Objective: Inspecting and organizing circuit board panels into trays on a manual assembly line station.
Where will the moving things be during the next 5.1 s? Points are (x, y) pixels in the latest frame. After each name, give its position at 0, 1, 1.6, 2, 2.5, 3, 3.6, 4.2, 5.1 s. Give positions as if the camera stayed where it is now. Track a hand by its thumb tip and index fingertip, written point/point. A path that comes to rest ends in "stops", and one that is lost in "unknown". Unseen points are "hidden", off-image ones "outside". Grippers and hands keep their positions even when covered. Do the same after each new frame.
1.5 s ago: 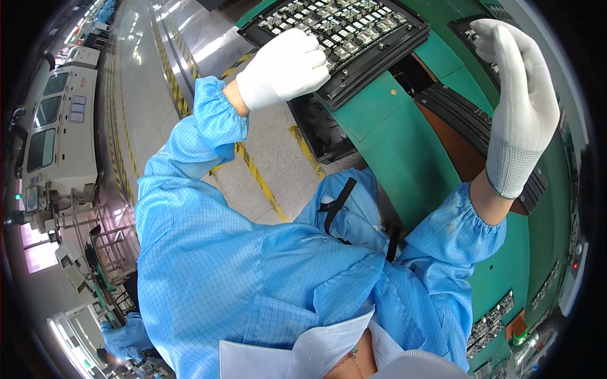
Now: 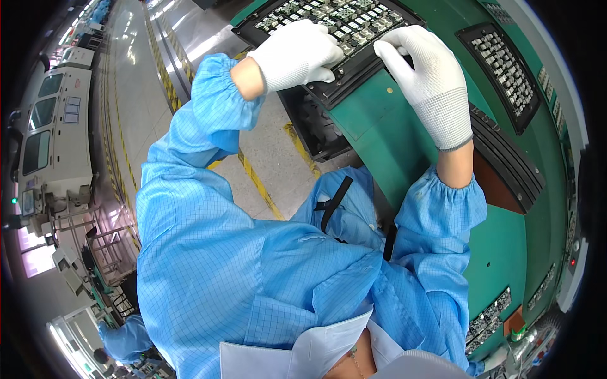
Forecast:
populated circuit board panel: (332, 21) (332, 21) (332, 21) (332, 21) (332, 21) (332, 21) (329, 18) (332, 6) (305, 9)
left hand: (328, 75)/(329, 60) (322, 69)/(324, 62) (304, 66)/(285, 62) (284, 78)/(273, 78) (273, 87)/(264, 88) (279, 49)/(271, 44) (302, 57)/(301, 36) (297, 25)/(297, 6) (257, 20)/(262, 15)
right hand: (381, 49)/(389, 45) (392, 43)/(399, 33) (385, 47)/(389, 39) (341, 54)/(341, 51) (342, 54)/(344, 51) (345, 55)/(347, 52) (338, 50)/(339, 47) outside (534, 203)/(541, 188)

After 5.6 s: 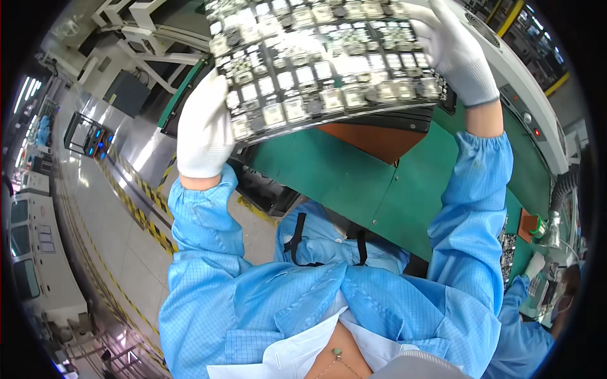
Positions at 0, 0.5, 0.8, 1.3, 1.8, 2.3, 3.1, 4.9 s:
populated circuit board panel: (318, 59) (394, 68) (395, 67) (393, 91) (395, 99) (396, 102) (383, 103) (482, 141)
stack of black carrier trays: (185, 106) (185, 106) (185, 106) (185, 106) (185, 106) (185, 106) (185, 106) (234, 101)
left hand: (218, 96)/(220, 72) (263, 16)/(325, 12) (260, 84)/(281, 81) (328, 102)/(338, 95) (331, 112)/(345, 103) (329, 112)/(334, 98) (314, 112)/(323, 96) (186, 124)/(185, 118)
right hand: (431, 20)/(413, 14) (515, 57)/(502, 29) (453, 49)/(449, 30) (471, 103)/(468, 92) (473, 104)/(461, 92) (505, 131)/(493, 112) (488, 96)/(472, 109) (510, 200)/(517, 175)

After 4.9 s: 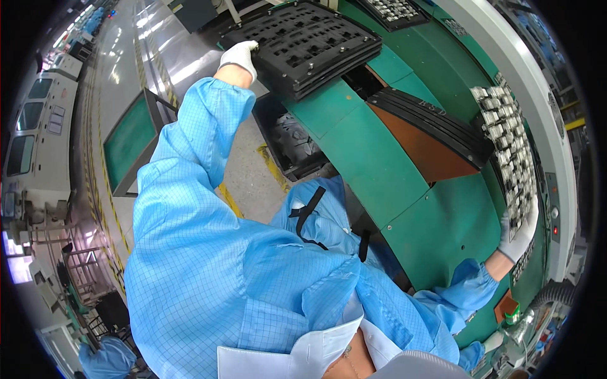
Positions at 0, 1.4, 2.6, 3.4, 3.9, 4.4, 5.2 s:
populated circuit board panel: (508, 152) (555, 228) (500, 233) (511, 231) (511, 213) (500, 212) (512, 242)
stack of black carrier trays: (302, 43) (136, 162) (181, 237) stops
black carrier tray loaded with a circuit board panel: (504, 160) (504, 160) (520, 154) (504, 114) (383, 129) (321, 97) (408, 206)
left hand: (251, 49)/(251, 44) (125, 175)/(131, 166) (491, 126)/(484, 115) (450, 49)/(445, 49) (268, 108)/(273, 110) (275, 128)/(271, 125) (489, 245)/(502, 234)
right hand: (520, 206)/(530, 190) (524, 270)/(539, 266) (498, 284)/(499, 273) (511, 277)/(511, 261) (516, 277)/(525, 265) (516, 276)/(526, 264) (526, 307)/(504, 291)

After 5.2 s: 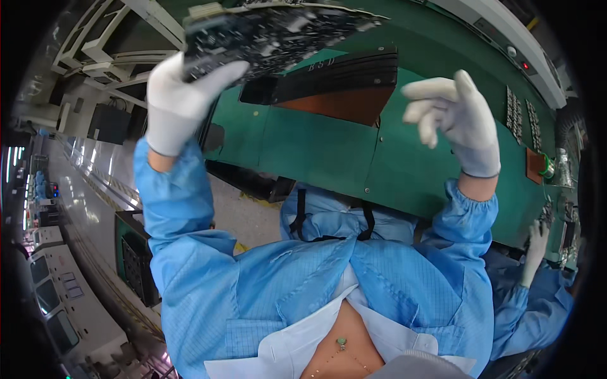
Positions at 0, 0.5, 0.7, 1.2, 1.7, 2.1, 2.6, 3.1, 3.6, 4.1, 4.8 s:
populated circuit board panel: (275, 40) (337, 40) (343, 38) (351, 101) (327, 154) (344, 171) (212, 166) (396, 200) (472, 213) (457, 164) (457, 210)
black carrier tray loaded with a circuit board panel: (188, 132) (215, 144) stops
narrow circuit board section: hidden hidden hidden hidden hidden hidden hidden hidden hidden (525, 161) (500, 102)
thin circuit board edge strip: hidden hidden hidden hidden hidden (434, 152) (339, 99) hidden hidden hidden hidden
left hand: (240, 71)/(239, 51) (291, 35)/(293, 25) (299, 26)/(303, 10) (321, 123)/(330, 95) (305, 203)/(285, 166) (314, 198)/(303, 180) (201, 210)/(185, 194) (376, 212)/(372, 196) (449, 214)/(447, 198) (464, 194)/(457, 172) (463, 219)/(461, 203)
right hand: (464, 68)/(407, 89) (499, 133)/(468, 137) (498, 132)/(468, 136) (502, 141)/(473, 144) (488, 145)/(481, 115) (446, 138)/(443, 129) (366, 80)/(368, 55) (442, 180)/(441, 159) (503, 196)/(508, 183) (557, 158)/(552, 154) (509, 157)/(499, 146)

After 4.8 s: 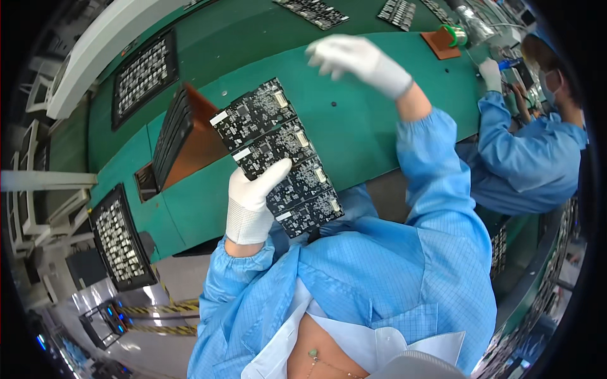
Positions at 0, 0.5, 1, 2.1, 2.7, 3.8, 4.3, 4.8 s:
populated circuit board panel: (277, 159) (307, 80) (250, 18) (214, 34) stops
black carrier tray loaded with a circuit board panel: (120, 242) (120, 242) (120, 242) (110, 263) (115, 251) (106, 260) (101, 256) (93, 257)
left hand: (287, 164)/(285, 146) (253, 149)/(258, 134) (272, 180)/(271, 163) (158, 261)/(141, 259) (131, 282)/(129, 280) (114, 275)/(111, 279) (118, 269)/(115, 268) (107, 234)/(104, 235)
right hand: (323, 49)/(315, 48) (327, 28)/(319, 30) (267, 11)/(257, 22) (147, 226)/(130, 224) (120, 187)/(122, 181) (109, 188)/(109, 176) (111, 196)/(111, 184) (111, 191)/(113, 184)

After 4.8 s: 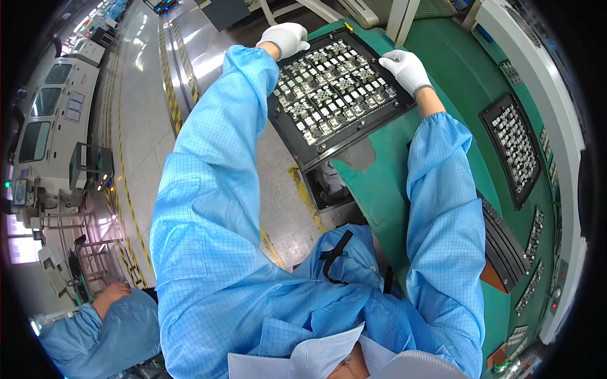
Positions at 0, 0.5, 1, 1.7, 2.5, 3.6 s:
left hand: (307, 47)/(301, 40) (333, 34)/(329, 28) (335, 48)/(330, 42) (352, 80)/(349, 75) (340, 85)/(336, 79) (299, 119)/(300, 109)
right hand: (379, 60)/(383, 58) (389, 76)/(390, 76) (395, 83)/(395, 84) (377, 76)/(378, 76) (373, 66)/(373, 64) (364, 91)/(370, 88)

